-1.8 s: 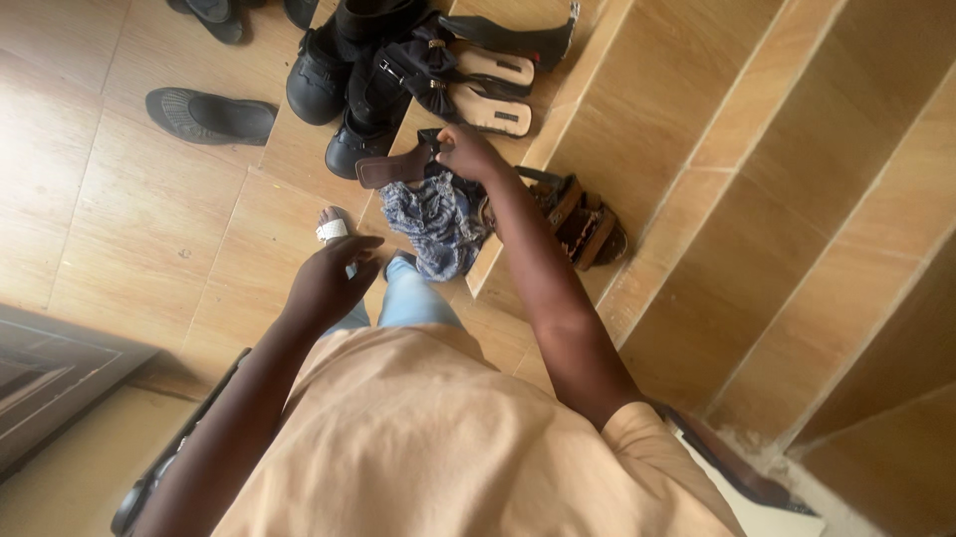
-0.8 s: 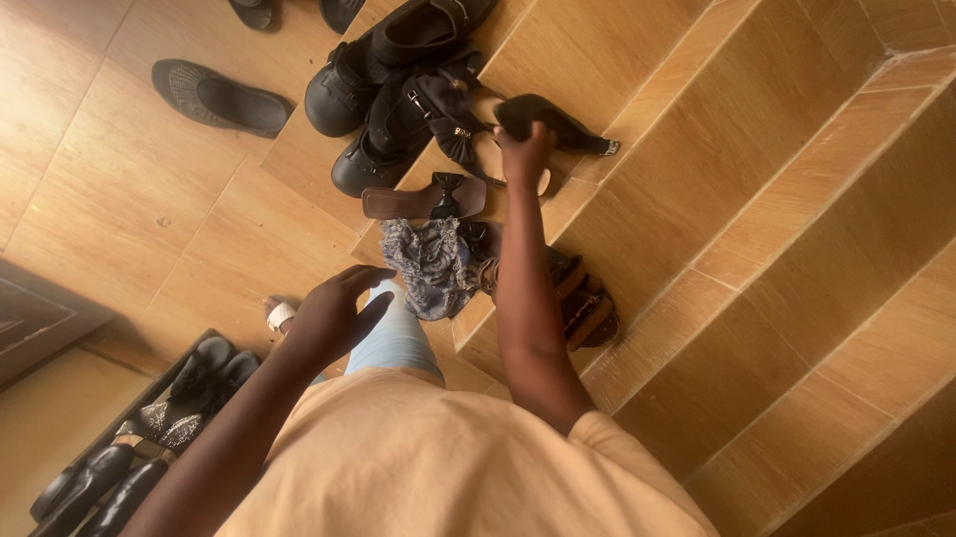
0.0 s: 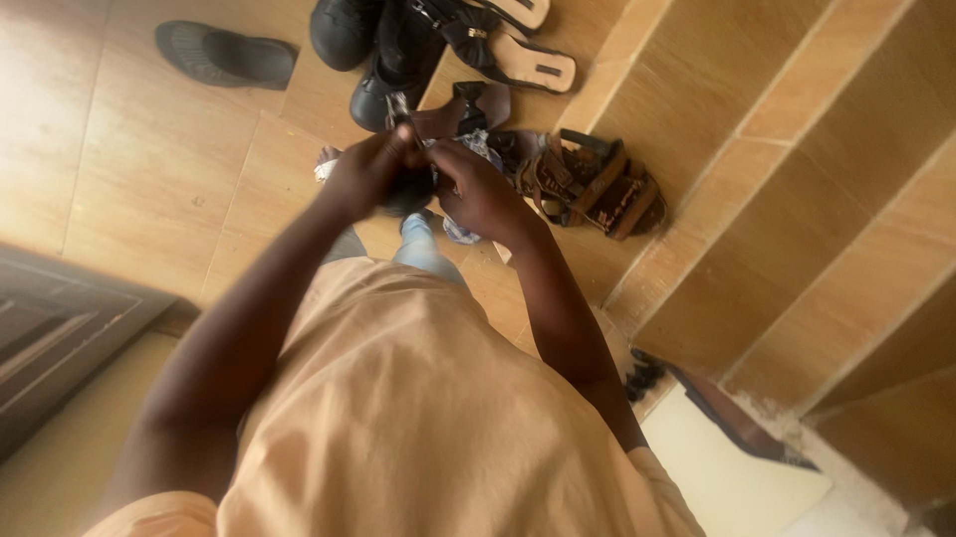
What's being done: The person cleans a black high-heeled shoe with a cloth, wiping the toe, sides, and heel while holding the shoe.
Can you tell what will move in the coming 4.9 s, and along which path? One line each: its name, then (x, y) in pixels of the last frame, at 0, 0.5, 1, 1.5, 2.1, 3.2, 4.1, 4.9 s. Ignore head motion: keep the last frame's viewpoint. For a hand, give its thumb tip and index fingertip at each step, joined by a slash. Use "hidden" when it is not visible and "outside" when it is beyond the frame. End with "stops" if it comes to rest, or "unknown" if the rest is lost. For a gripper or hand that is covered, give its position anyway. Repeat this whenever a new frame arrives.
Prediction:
black pointed high-heeled shoe: (406, 161) (328, 159) (338, 175) (424, 262) (291, 269) (515, 430) (441, 288) (523, 413)
blue and white patterned cloth: (466, 182) (473, 176) (481, 213) (440, 266) (451, 306) (461, 330) (535, 341) (517, 329)
left hand: (399, 134)/(406, 166) (324, 151)/(337, 158) (366, 191)/(344, 147) (420, 255)/(417, 274) (369, 263)/(369, 244) (458, 374)/(466, 352) (393, 264)/(394, 242) (432, 355)/(456, 344)
right hand: (435, 193)/(414, 156) (451, 181)/(458, 167) (529, 198)/(525, 194) (428, 302)/(453, 248) (503, 359)/(531, 301) (474, 357)/(500, 309) (653, 396)/(632, 332) (599, 285)/(624, 279)

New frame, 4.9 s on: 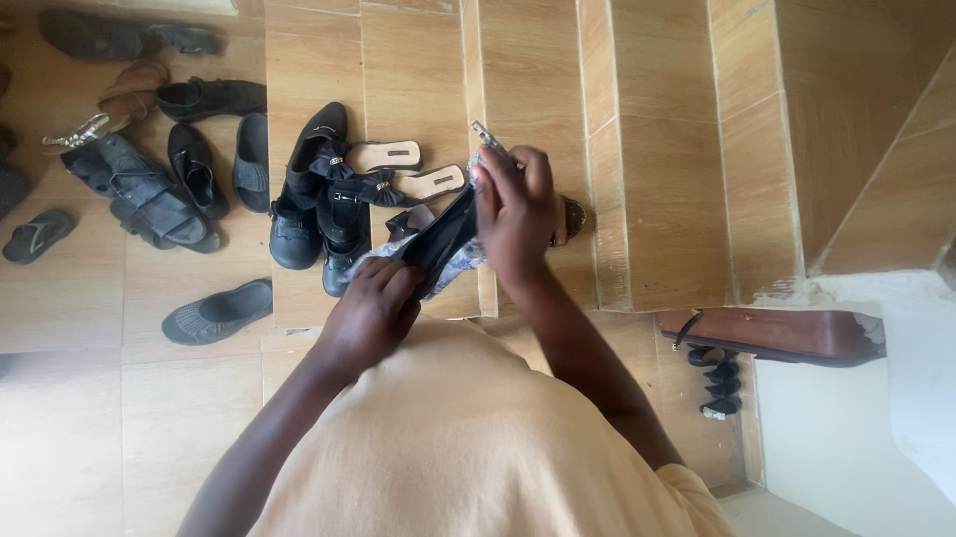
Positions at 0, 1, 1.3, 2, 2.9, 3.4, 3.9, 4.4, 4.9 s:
black pointed high-heeled shoe: (445, 236) (457, 234) (458, 232) (463, 219) (440, 170) (415, 152) (342, 239) (361, 274) (354, 276)
blue and white patterned cloth: (460, 251) (483, 249) (467, 245) (486, 231) (418, 299) (404, 277) (455, 270) (494, 236) (469, 247)
left hand: (414, 307)/(419, 280) (419, 300)/(425, 270) (430, 301)/(429, 265) (436, 308)/(434, 270) (346, 277)/(417, 229) (381, 309)/(410, 217) (304, 225)/(373, 241) (426, 336)/(433, 257) (407, 347)/(420, 279)
right hand: (474, 170)/(481, 153) (500, 186)/(503, 165) (450, 233)/(452, 192) (492, 192)/(510, 160) (400, 314)/(393, 281) (401, 286)/(401, 256) (466, 229)/(478, 199) (507, 219)/(532, 184) (488, 210)/(494, 177)

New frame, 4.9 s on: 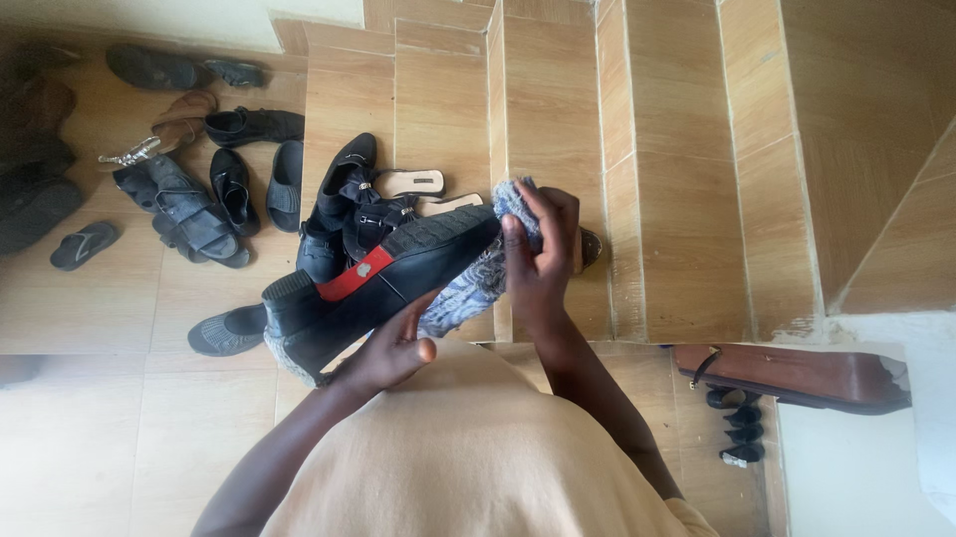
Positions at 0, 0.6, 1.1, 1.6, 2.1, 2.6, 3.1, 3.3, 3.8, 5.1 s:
black pointed high-heeled shoe: (376, 286) (389, 267) (425, 249) (422, 233) (377, 284) (384, 272) (382, 239) (376, 228) (395, 243) (439, 209)
blue and white patterned cloth: (485, 261) (464, 278) (478, 276) (452, 282) (433, 284) (410, 273) (375, 296) (394, 281) (436, 221) (468, 267)
left hand: (422, 353)/(437, 295) (345, 318)/(419, 249) (303, 268)/(435, 255) (284, 249)/(428, 232) (400, 332)/(427, 254) (430, 309)/(388, 211) (456, 277)/(421, 189) (443, 261)/(403, 184) (461, 284)/(447, 217) (366, 278)/(435, 180)
right hand: (504, 228)/(510, 198) (471, 270)/(476, 245) (488, 273)/(504, 248) (461, 285)/(473, 249) (448, 271)/(443, 238) (417, 298)/(402, 278) (376, 313)/(369, 296) (399, 279)/(391, 258) (433, 204)/(430, 183) (449, 275)/(453, 266)

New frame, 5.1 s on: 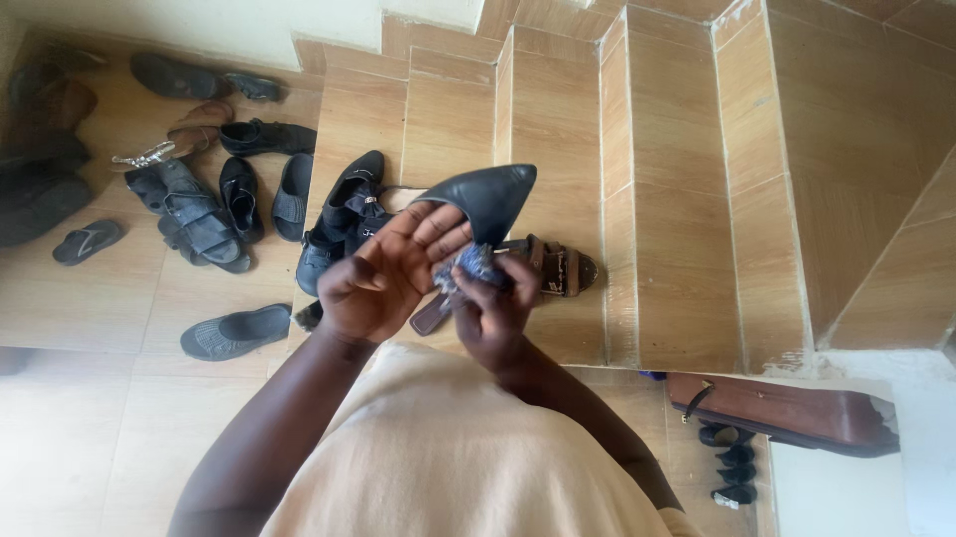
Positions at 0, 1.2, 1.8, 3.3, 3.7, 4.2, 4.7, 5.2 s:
black pointed high-heeled shoe: (448, 216) (383, 282) (389, 268) (439, 225) (404, 272) (402, 274) (384, 288) (390, 277)
blue and white patterned cloth: (471, 274) (490, 261) (497, 272) (435, 302) (504, 263) (500, 271) stops
left hand: (376, 276)/(444, 189) (462, 337)/(473, 262) (442, 336)/(456, 241) (364, 258)/(427, 198) (443, 324)/(458, 232) (447, 336)/(456, 238) (476, 355)/(482, 284) (454, 354)/(455, 272)
right hand: (452, 281)/(457, 271) (497, 232)/(495, 206) (526, 230)/(553, 206) (437, 295)/(446, 287) (516, 228)/(523, 212) (526, 234)/(535, 214) (511, 245)/(498, 217) (519, 237)/(514, 209)

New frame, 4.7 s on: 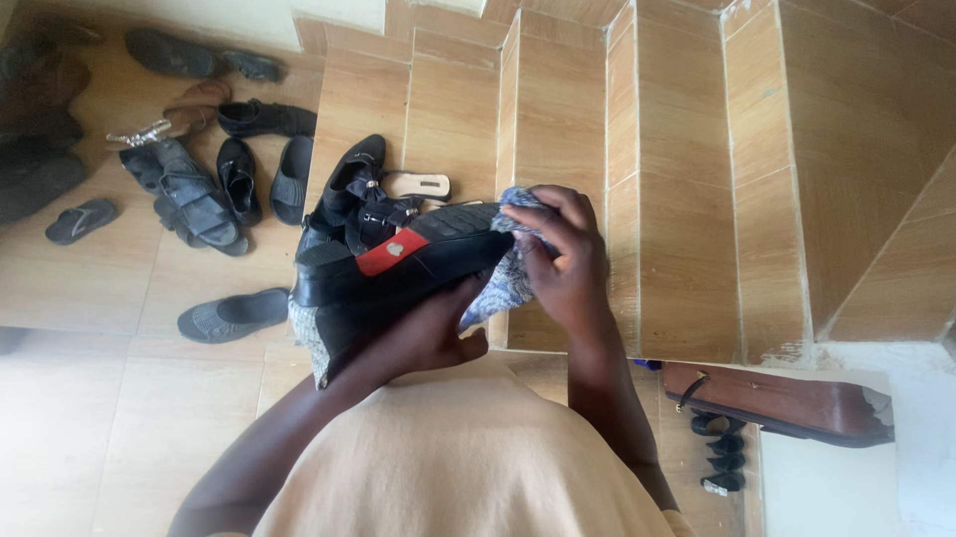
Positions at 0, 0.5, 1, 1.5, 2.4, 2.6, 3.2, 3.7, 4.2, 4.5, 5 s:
black pointed high-heeled shoe: (388, 276) (394, 265) (451, 208) (432, 185) (454, 255) (405, 244) (456, 257) (435, 225) (453, 237) (420, 235) (444, 225)
blue and white patterned cloth: (508, 254) (504, 255) (481, 274) (434, 287) (488, 277) (509, 272) (476, 274) (415, 305) (474, 264) (502, 277) (487, 244)
left hand: (481, 345)/(488, 273) (458, 344)/(461, 261) (399, 275)/(441, 187) (320, 207)/(407, 148) (403, 260)/(462, 223) (437, 234)/(434, 236) (407, 355)/(429, 306) (395, 341)/(415, 276) (430, 332)/(442, 262) (364, 224)/(419, 221) (374, 249)/(461, 218)
right hand: (519, 234)/(507, 205) (528, 226)/(523, 197) (486, 251)/(493, 228) (432, 290)/(427, 273) (508, 234)/(522, 210) (559, 214)/(576, 179) (488, 234)/(481, 203) (410, 313)/(399, 267) (471, 236)/(473, 202) (520, 251)/(521, 211) (490, 214)/(501, 184)

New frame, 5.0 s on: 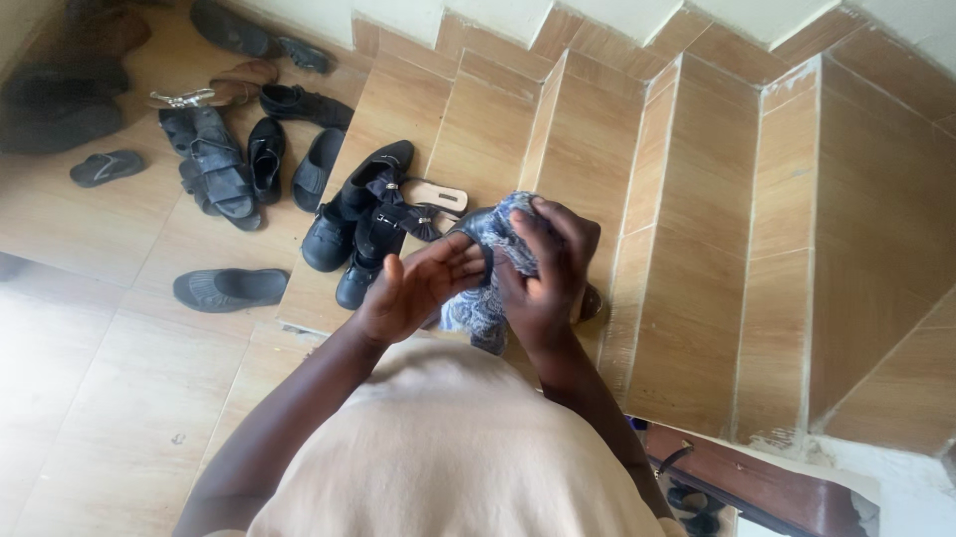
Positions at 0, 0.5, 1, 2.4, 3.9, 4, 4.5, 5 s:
black pointed high-heeled shoe: (456, 242) (435, 199) (509, 233) (435, 218) (375, 191) (366, 192) (375, 197) (361, 205)
blue and white patterned cloth: (493, 268) (431, 294) (455, 319) (440, 296) (423, 298) (428, 301) (439, 314) (436, 310)
left hand: (385, 251)/(473, 239) (328, 194)/(425, 183) (450, 271)/(481, 223) (434, 234)/(449, 226) (389, 193)/(408, 209) (377, 186)/(395, 191) (379, 200)/(402, 209) (370, 228)/(387, 207)
right hand: (502, 240)/(518, 214) (435, 303)/(455, 284) (477, 283)/(513, 286) (400, 344)/(388, 309) (419, 303)/(422, 278) (430, 303)/(426, 283) (448, 279)/(434, 250) (440, 291)/(441, 284)

